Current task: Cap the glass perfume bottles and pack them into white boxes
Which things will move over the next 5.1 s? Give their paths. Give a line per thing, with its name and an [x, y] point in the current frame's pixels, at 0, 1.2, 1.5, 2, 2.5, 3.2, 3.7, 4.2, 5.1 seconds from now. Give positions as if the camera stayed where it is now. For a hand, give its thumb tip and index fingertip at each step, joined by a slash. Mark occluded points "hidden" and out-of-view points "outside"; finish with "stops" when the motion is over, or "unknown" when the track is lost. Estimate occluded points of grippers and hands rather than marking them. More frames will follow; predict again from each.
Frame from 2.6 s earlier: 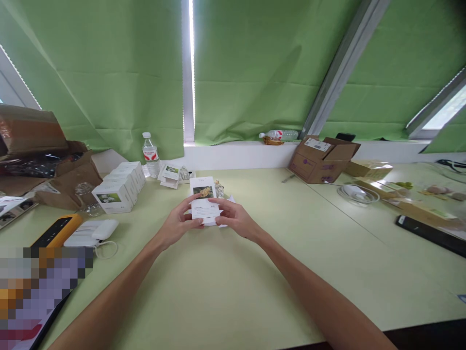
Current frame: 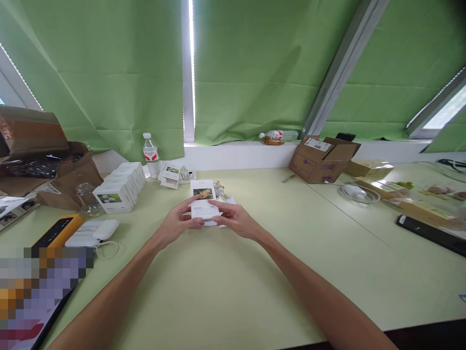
white printed perfume box: [204, 201] [204, 199] [201, 198] [206, 200] [205, 208] [206, 212] [205, 220] [204, 222] [197, 224]
left hand: [202, 218]/[199, 195] [202, 212]/[199, 194] [197, 205]/[204, 200] [200, 208]/[200, 198] [199, 208]/[202, 203] [199, 209]/[202, 206] [197, 210]/[193, 193] [198, 210]/[194, 198] [194, 207]/[188, 198]
right hand: [216, 219]/[210, 202] [215, 216]/[213, 192] [214, 215]/[211, 195] [213, 217]/[205, 200] [211, 221]/[206, 215] [214, 216]/[209, 214] [212, 223]/[207, 223] unknown

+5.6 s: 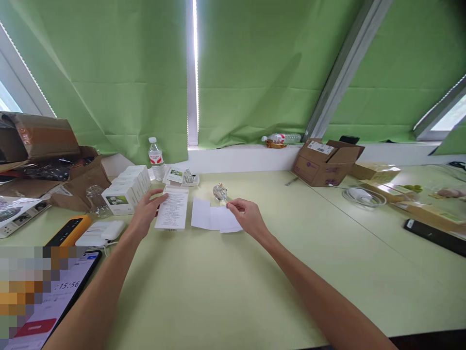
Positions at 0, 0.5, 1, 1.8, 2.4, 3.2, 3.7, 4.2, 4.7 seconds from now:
white printed perfume box: [173, 210] [168, 220] stops
plain white cardboard insert: [216, 217] [219, 217] [227, 220] [215, 215] [223, 214] [226, 213] [220, 208] stops
left hand: [169, 195]/[165, 192] [167, 201]/[163, 195] [196, 212]/[194, 204] [205, 216]/[211, 212] [206, 210]/[220, 213] [211, 215]/[215, 218] [209, 215]/[210, 211] [206, 213]/[211, 208] [206, 213]/[211, 209]
right hand: [231, 205]/[227, 209] [238, 210]/[244, 215] [242, 213]/[245, 215] [231, 208]/[235, 212] [229, 211]/[232, 216] [229, 217]/[232, 218] [228, 206]/[229, 217] [229, 204]/[230, 218] [226, 207]/[229, 221]

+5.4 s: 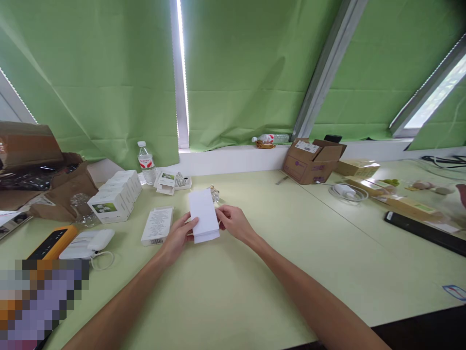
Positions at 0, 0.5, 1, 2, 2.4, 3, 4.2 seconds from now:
right hand: [216, 211]/[216, 219] [215, 229]/[208, 199] [207, 229]/[208, 200] [208, 228]/[204, 208] [207, 229]/[205, 208] [208, 229]/[205, 209] [211, 219]/[211, 224]

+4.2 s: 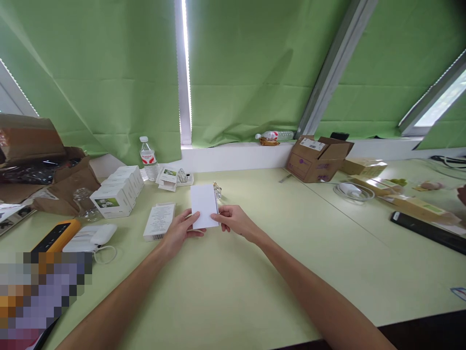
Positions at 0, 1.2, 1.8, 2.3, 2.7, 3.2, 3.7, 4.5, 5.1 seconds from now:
white printed perfume box: [159, 221] [162, 220] [173, 219] [182, 216] [186, 222] [189, 224] stops
plain white cardboard insert: [204, 206] [209, 204] [209, 203] [213, 197] stops
left hand: [199, 214]/[204, 213] [172, 209]/[157, 204] [183, 216]/[175, 202] [191, 223]/[188, 200] [195, 230]/[196, 202] [198, 232]/[200, 204] [200, 233]/[201, 204] stops
right hand: [214, 216]/[214, 221] [216, 214]/[216, 218] [216, 213]/[215, 216] [218, 208]/[217, 210] [219, 207]/[219, 209] [218, 209]/[219, 211] [217, 210]/[217, 212] stops

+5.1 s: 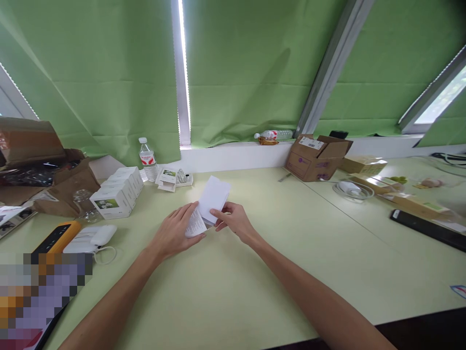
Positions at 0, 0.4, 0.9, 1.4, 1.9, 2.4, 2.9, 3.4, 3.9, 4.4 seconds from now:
left hand: [202, 234]/[200, 204] [200, 233]/[205, 218] [201, 233]/[211, 226] [200, 232]/[211, 230] [201, 232]/[212, 227] [201, 231]/[209, 219] [202, 229]/[208, 216] [203, 228]/[206, 211] stops

